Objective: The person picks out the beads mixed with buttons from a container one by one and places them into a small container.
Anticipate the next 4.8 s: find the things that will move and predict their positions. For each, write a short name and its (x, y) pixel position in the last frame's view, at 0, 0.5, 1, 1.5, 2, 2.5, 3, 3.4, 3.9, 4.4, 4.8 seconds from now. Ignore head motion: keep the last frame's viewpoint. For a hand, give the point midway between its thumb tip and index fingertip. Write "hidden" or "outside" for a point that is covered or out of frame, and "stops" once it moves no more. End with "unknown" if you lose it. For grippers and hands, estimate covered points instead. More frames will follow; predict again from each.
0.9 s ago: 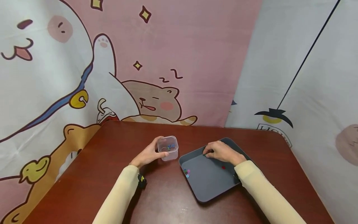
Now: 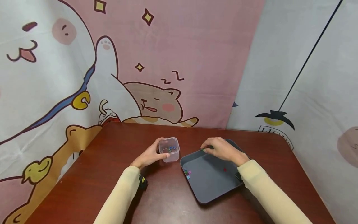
green bead: (204, 149) (194, 138) (183, 136) (177, 140) (176, 144) (175, 148) stops
right hand: (207, 151) (197, 140) (186, 137) (179, 141) (178, 145) (178, 145) (186, 137) (203, 133) (227, 134) (235, 141) (233, 145)

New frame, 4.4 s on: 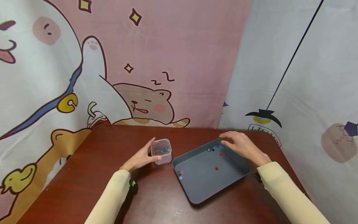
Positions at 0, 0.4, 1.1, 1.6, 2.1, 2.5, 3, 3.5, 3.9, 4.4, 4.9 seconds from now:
blue bead: (215, 147) (215, 147) (215, 147) (215, 147) (218, 150) (218, 150) (219, 147) (221, 138) (212, 134) (192, 130) (176, 133)
right hand: (225, 140) (224, 144) (223, 147) (222, 148) (222, 150) (222, 151) (223, 147) (225, 138) (215, 134) (195, 131) (179, 134)

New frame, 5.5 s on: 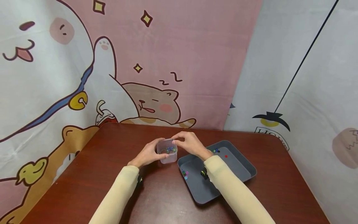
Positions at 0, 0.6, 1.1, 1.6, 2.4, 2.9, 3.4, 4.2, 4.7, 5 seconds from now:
blue bead: (173, 141) (172, 146) (171, 150) hidden hidden hidden hidden hidden hidden hidden
right hand: (176, 141) (174, 146) (175, 144) (191, 134) (213, 136) (218, 144) (219, 153) (219, 154) stops

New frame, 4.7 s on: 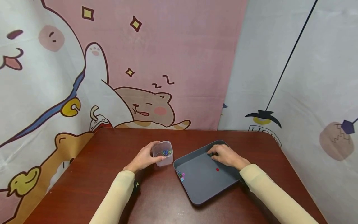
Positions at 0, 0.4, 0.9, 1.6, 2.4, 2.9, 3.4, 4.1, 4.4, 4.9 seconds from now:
green bead: (210, 155) (210, 156) (210, 146) (193, 137) (170, 139) (166, 142) (166, 145) (168, 150) hidden hidden
right hand: (214, 156) (214, 157) (213, 148) (196, 138) (173, 139) (169, 142) (169, 145) (171, 148) (178, 143) (196, 134)

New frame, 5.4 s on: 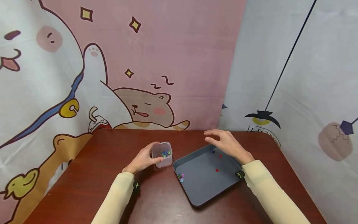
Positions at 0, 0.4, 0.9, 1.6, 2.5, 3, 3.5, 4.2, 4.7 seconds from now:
blue bead: (212, 151) (212, 151) (212, 151) (212, 151) (211, 154) (211, 155) (212, 147) (203, 139) (186, 136)
right hand: (209, 137) (214, 142) (215, 150) (214, 152) (215, 155) (215, 156) (216, 148) (205, 139) (189, 137)

